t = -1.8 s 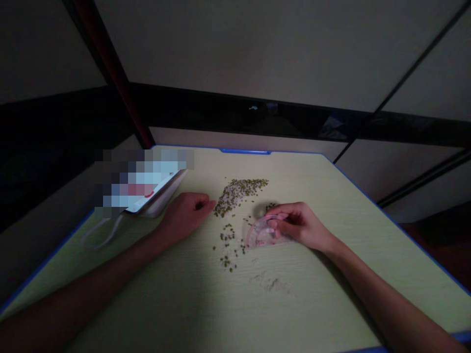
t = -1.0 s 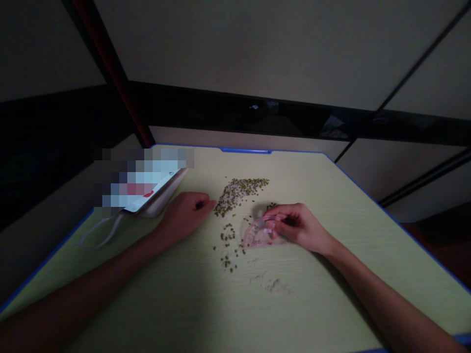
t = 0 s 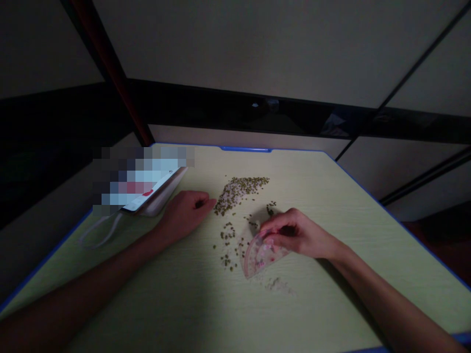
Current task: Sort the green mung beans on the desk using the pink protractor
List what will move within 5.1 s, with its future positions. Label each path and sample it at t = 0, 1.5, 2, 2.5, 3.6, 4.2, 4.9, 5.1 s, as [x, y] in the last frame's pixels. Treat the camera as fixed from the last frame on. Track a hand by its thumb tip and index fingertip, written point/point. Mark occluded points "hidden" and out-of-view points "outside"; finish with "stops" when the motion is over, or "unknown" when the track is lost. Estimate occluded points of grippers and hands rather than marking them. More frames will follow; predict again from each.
pink transparent protractor: [262, 255] [267, 254] [273, 244] [272, 241] [269, 236] [266, 236] stops
right hand: [264, 244]/[258, 243] [264, 248]/[277, 247] [267, 236]/[278, 239] [268, 235]/[279, 237] [268, 230]/[278, 232] [268, 231]/[274, 232] stops

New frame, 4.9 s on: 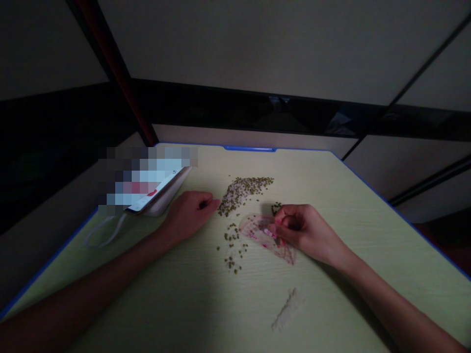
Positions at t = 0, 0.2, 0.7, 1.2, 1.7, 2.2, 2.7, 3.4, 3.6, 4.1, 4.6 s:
pink transparent protractor: [269, 237] [270, 235] [266, 237] [265, 236] [261, 236] [260, 234] [261, 231] [262, 231] [262, 231] [262, 227] [263, 225]
right hand: [271, 231]/[277, 233] [273, 230]/[278, 232] [268, 231]/[274, 234] [266, 228]/[272, 233] [262, 227]/[267, 231] [261, 225]/[266, 230] [264, 225]/[266, 225] [264, 224]/[268, 223] [264, 224]/[270, 223] [265, 220]/[272, 220] [264, 217]/[273, 217]

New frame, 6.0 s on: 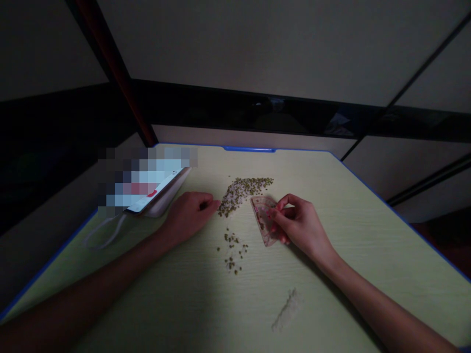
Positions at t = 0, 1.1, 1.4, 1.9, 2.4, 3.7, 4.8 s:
pink transparent protractor: [266, 219] [273, 214] [275, 212] [276, 209] [277, 207] [286, 207] [289, 204]
right hand: [269, 211]/[277, 213] [275, 205]/[286, 208] [278, 204]/[288, 207] [280, 201]/[288, 203] [281, 200]/[290, 202] [288, 200]/[299, 202] [294, 201]/[289, 200]

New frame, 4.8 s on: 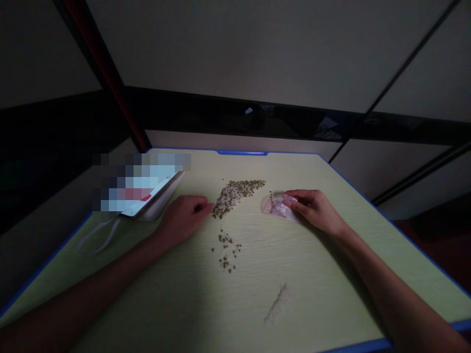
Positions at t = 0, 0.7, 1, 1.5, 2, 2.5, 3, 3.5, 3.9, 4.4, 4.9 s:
pink transparent protractor: [280, 205] [282, 185] [277, 193] [278, 203] [279, 200] [285, 215] [279, 192] [254, 223] [252, 228] [256, 225] [243, 230]
right hand: [284, 202]/[281, 201] [291, 188]/[283, 185] [287, 195]/[277, 192] [289, 202]/[280, 201] [293, 200]/[286, 199] [285, 215]/[286, 210] [289, 188]/[285, 183] [262, 218]/[257, 216] [261, 223]/[255, 221] [263, 221]/[263, 219] [254, 225]/[250, 224]

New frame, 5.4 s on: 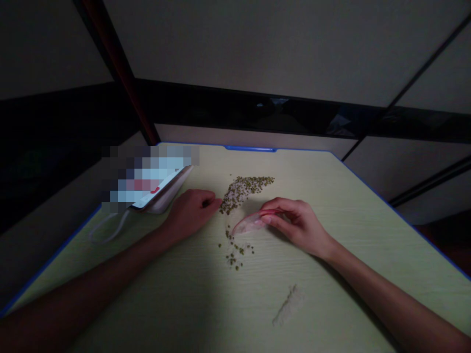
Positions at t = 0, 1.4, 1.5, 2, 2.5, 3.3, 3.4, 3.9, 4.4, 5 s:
pink transparent protractor: [250, 225] [250, 233] [251, 237] [256, 231] [202, 237] [233, 244] [222, 277] [226, 273] [260, 239] [261, 278]
left hand: [220, 201]/[205, 213] [220, 201]/[205, 213] [220, 201]/[205, 213] [219, 199]/[205, 212] [213, 189]/[202, 205] [214, 191]/[202, 206] [214, 192]/[202, 206] stops
right hand: [263, 219]/[259, 218] [260, 227]/[256, 229] [262, 229]/[259, 231] [265, 226]/[265, 224] [215, 231]/[205, 237] [244, 242]/[241, 248] [227, 265]/[226, 264] [233, 264]/[246, 273] [266, 236]/[279, 240] [275, 268]/[273, 271]

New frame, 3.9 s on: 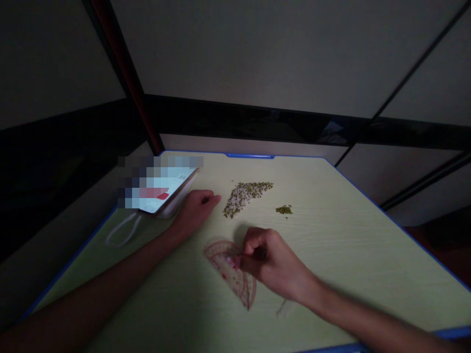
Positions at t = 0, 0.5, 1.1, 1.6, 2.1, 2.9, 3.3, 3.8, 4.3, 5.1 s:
pink transparent protractor: [233, 271] [263, 239] [265, 274] [273, 235] [252, 294] [261, 251] [274, 229] [275, 235] [274, 229] [273, 233]
right hand: [239, 263]/[251, 270] [269, 235]/[280, 239] [277, 264]/[275, 268] [286, 232]/[286, 237] [268, 285]/[266, 290] [271, 246]/[273, 255] [283, 220]/[284, 225] [281, 228]/[285, 232] [280, 222]/[284, 229] [281, 225]/[282, 231]

